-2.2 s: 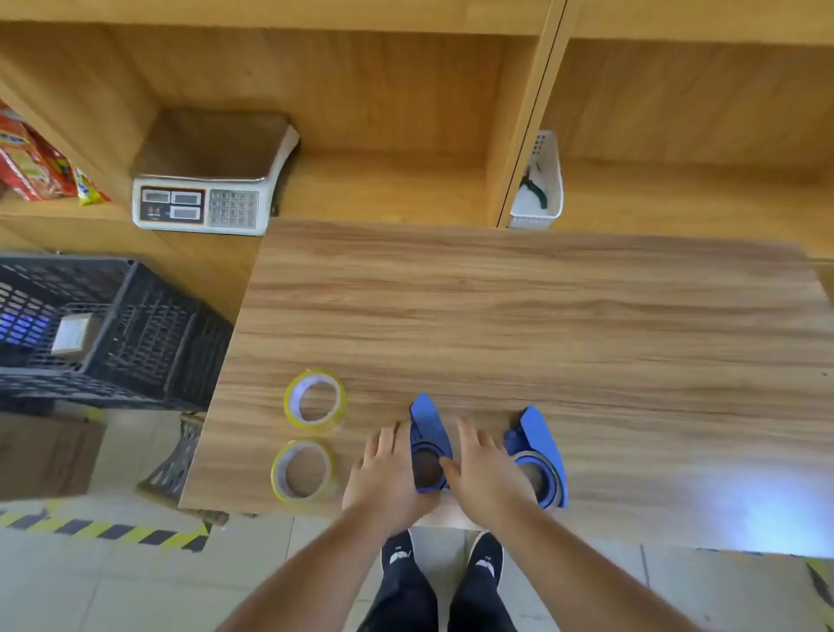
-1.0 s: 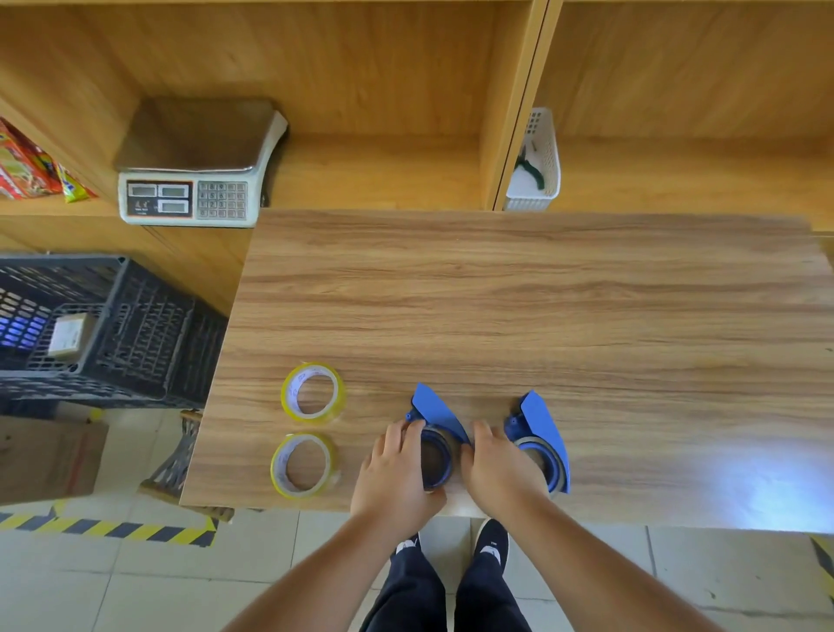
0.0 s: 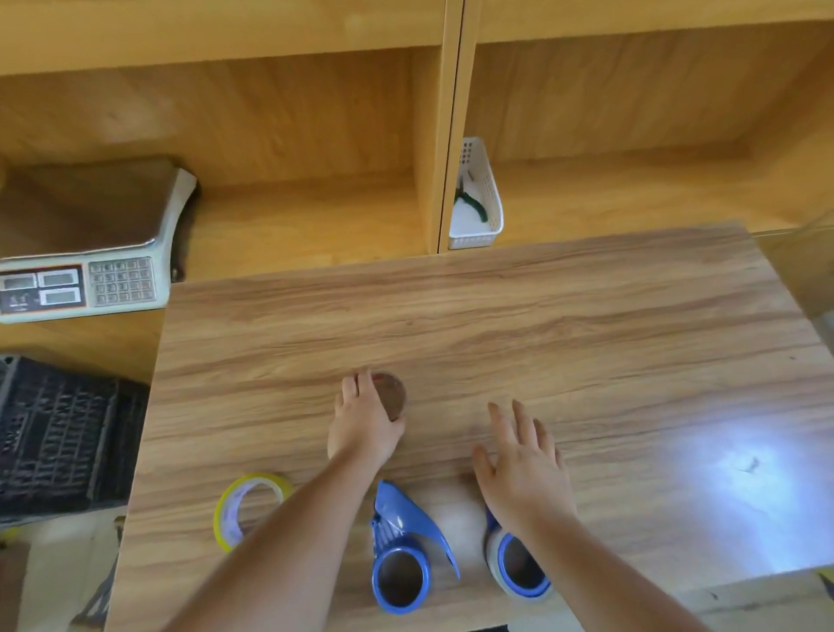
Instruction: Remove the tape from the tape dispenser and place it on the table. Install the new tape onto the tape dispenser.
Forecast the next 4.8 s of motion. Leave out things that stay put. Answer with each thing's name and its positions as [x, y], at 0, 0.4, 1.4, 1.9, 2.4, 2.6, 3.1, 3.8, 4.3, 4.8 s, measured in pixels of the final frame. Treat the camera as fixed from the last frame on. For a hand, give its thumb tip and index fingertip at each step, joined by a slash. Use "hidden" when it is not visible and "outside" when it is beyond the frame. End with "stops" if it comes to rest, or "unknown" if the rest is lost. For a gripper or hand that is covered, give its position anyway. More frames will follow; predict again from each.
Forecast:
blue tape dispenser: [516, 554] [516, 554] [542, 535] [546, 538] [535, 546] stops
whitish nearly empty tape roll: [519, 564] [519, 564] [538, 562] [548, 576] [540, 479] [526, 421] [511, 383] [500, 391] stops
yellow tape roll: [252, 511] [252, 511] [252, 511] [252, 511] [252, 511] [252, 511] [252, 511] [252, 511] [258, 509] [273, 497]
left hand: [404, 416]/[366, 369] [421, 421]/[378, 371] [556, 591]/[512, 517] [568, 608]/[525, 523] [569, 514]/[523, 428] [551, 452]/[508, 375] [530, 410]/[500, 342] [446, 458]/[417, 393] [296, 531]/[195, 504] [302, 527]/[224, 488]
right hand: [479, 445]/[496, 399] [499, 455]/[512, 413] [580, 568]/[565, 548] [589, 557]/[578, 535] [597, 472]/[603, 430] [591, 448]/[600, 410] [588, 444]/[597, 413] [453, 473]/[461, 431] [388, 528]/[400, 476] [393, 527]/[407, 477]

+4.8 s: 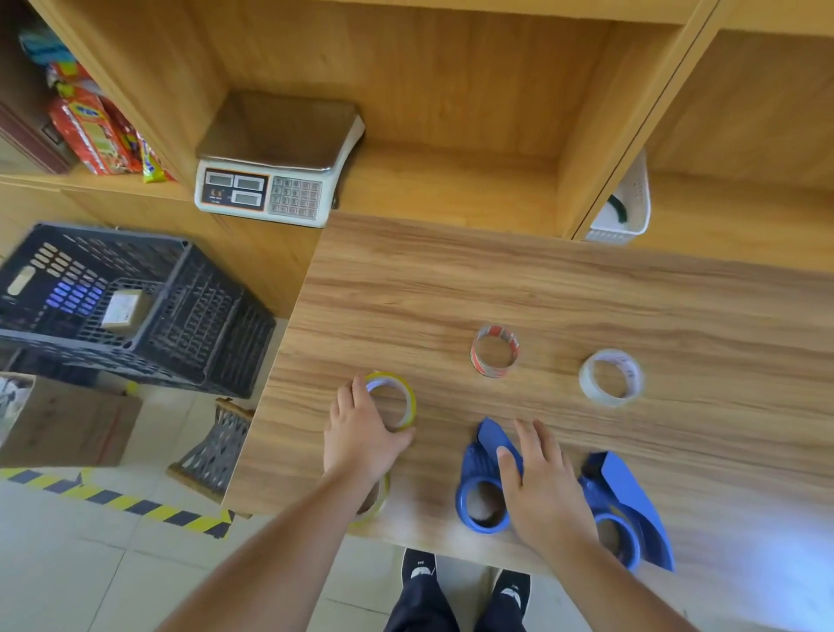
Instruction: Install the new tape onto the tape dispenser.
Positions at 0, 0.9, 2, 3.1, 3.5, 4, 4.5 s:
yellow tape roll: [387, 401] [489, 502] hidden [485, 501] stops
yellow tape roll: [371, 495] [371, 495] [354, 490] [467, 488] [619, 543] [615, 542] [608, 538]
left hand: [414, 429]/[357, 377] [523, 544]/[466, 467] [394, 518]/[319, 465] [504, 523]/[439, 454] [667, 595]/[591, 494] [667, 583]/[593, 503] [657, 577]/[578, 498]
right hand: [504, 448]/[519, 415] [558, 470]/[564, 440] [433, 468]/[447, 421] [525, 459]/[536, 419] [681, 506]/[683, 470] [693, 519]/[688, 487] [672, 507]/[671, 473]

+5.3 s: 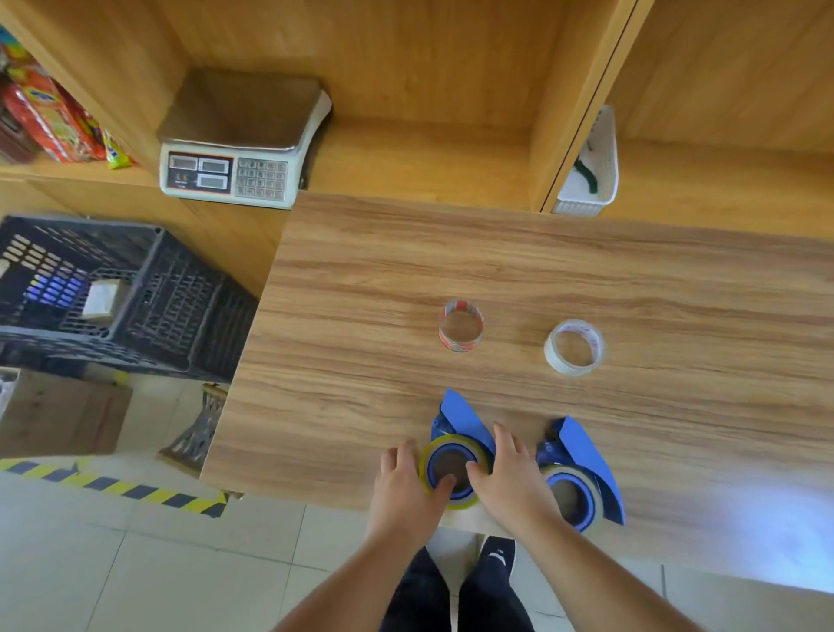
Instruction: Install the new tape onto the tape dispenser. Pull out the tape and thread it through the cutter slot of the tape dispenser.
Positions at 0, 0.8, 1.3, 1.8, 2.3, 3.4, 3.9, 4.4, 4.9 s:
blue tape dispenser: [461, 439] [465, 436] [546, 385] [652, 410] [666, 512] [715, 568] [681, 500] [648, 526] [599, 546]
yellow tape roll: [455, 470] [454, 469] [523, 428] [615, 463] [656, 600] outside [695, 593] [672, 626] outside
left hand: [451, 475]/[421, 447] [441, 467]/[432, 444] [508, 415]/[490, 388] [584, 445]/[587, 414] [655, 580]/[662, 567] [818, 506]/[797, 504] [675, 413]/[668, 423] [604, 397]/[596, 400] [555, 442]/[559, 450]
right hand: [469, 458]/[497, 417] [466, 465]/[483, 438] [546, 423]/[544, 381] [644, 472]/[630, 426] [675, 605]/[640, 579] [721, 610]/[685, 600] [713, 590]/[656, 554] [677, 601]/[647, 591] [639, 627]/[603, 603]

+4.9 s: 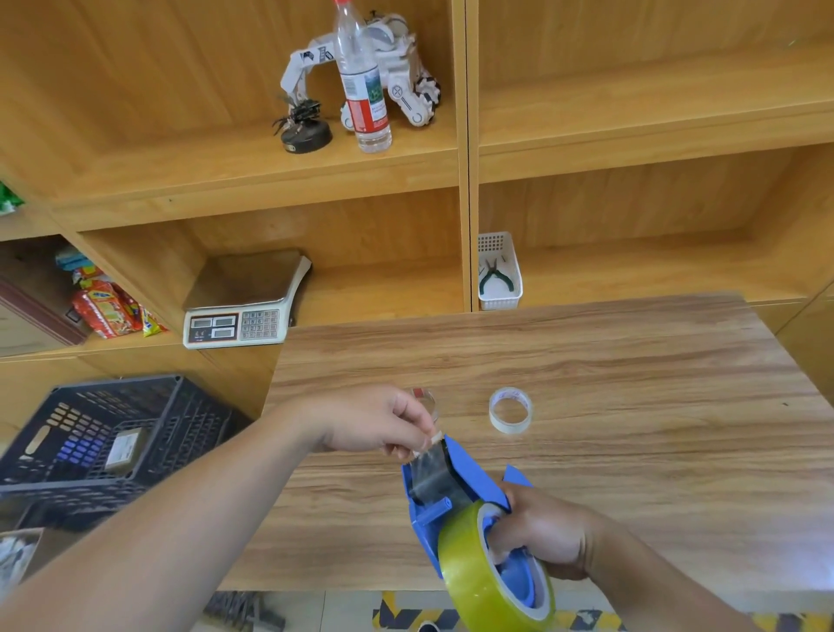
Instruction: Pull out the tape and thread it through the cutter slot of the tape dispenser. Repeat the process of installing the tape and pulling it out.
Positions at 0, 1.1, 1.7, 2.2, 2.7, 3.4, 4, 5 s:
blue tape dispenser: [461, 508] [417, 487] [403, 506] [407, 506] [409, 505] [415, 519] stops
blue tape dispenser: [516, 478] [516, 478] [516, 478] [516, 478] [516, 478] [523, 509] [521, 509] [503, 421]
yellow tape roll: [495, 571] [412, 523] [397, 534] [401, 532] [403, 531] [407, 538] stops
yellow tape roll: [520, 539] [520, 539] [520, 539] [520, 539] [520, 539] [523, 542] [520, 543] [510, 467]
left hand: [422, 445]/[429, 451] [387, 495]/[389, 499] [387, 531]/[385, 527] [392, 517]/[393, 517] [392, 509]/[385, 502] [524, 527]/[488, 505] [510, 532]/[504, 530] [487, 445]/[478, 418]
right hand: [492, 557]/[475, 551] [431, 526]/[422, 501] [402, 522]/[411, 512] [413, 521]/[423, 500] [421, 526]/[443, 485] [532, 529]/[559, 487] [531, 530]/[539, 516] [509, 463]/[492, 452]

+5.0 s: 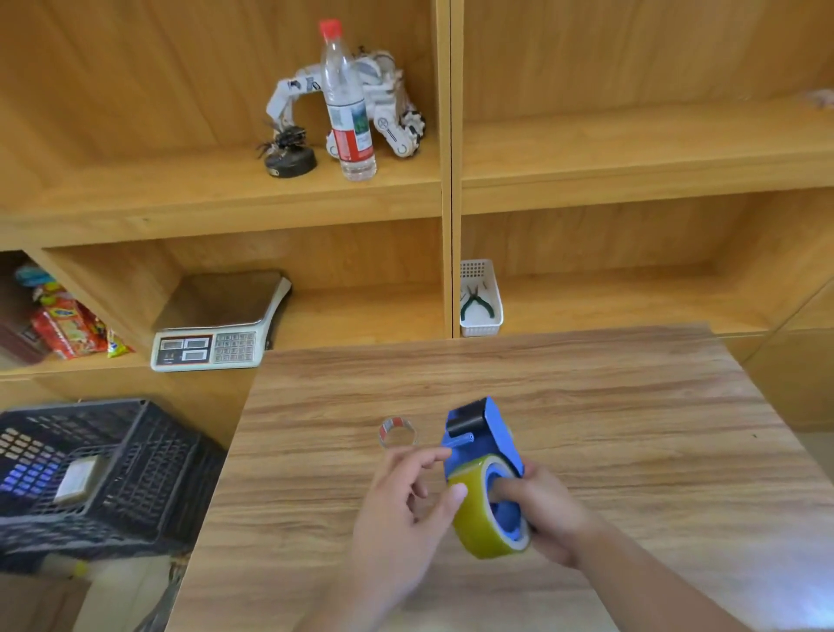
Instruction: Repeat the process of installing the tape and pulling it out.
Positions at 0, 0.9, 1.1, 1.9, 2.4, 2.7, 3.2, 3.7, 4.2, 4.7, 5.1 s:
blue tape dispenser: [482, 459] [486, 538] [482, 552] [495, 533] [480, 546] [478, 553] [479, 554] [493, 547] [500, 556] [482, 563] [482, 560]
yellow tape roll: [489, 507] [512, 593] [518, 592] [527, 597] [511, 618] [509, 626] [497, 620] [500, 598] [497, 596] [481, 599] [480, 595]
left hand: [465, 487]/[456, 458] [491, 511]/[476, 522] [499, 495]/[489, 502] [477, 467]/[470, 473] [457, 470]/[449, 480] [451, 488]/[452, 501] [461, 489]/[468, 493] [452, 498]/[453, 490] [465, 561]/[465, 576] [466, 582]/[448, 575] [463, 575]/[445, 569]
right hand: [488, 504]/[471, 491] [485, 573]/[472, 566] [487, 571]/[482, 568] [498, 584]/[486, 574] [489, 599]/[464, 578] [490, 604]/[464, 580] [495, 601]/[471, 577] [507, 587]/[493, 565] [512, 589]/[504, 560] [490, 581]/[496, 559] [491, 579]/[498, 552]

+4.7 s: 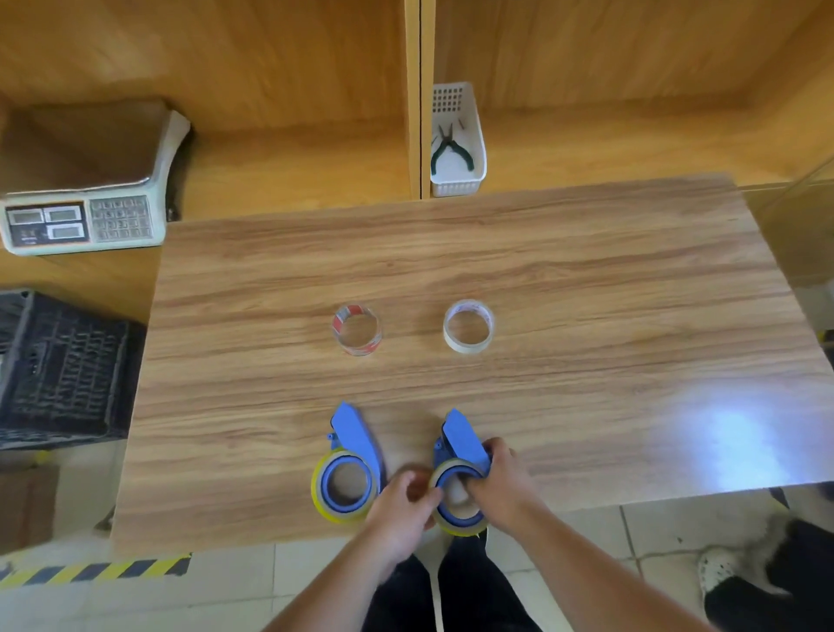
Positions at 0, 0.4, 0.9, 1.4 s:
left hand: [442, 484]/[422, 472] [439, 474]/[419, 463] [444, 483]/[417, 468] [406, 525]/[404, 523]
right hand: [469, 480]/[475, 455] [469, 474]/[476, 444] [462, 475]/[482, 435] [469, 479]/[491, 430]

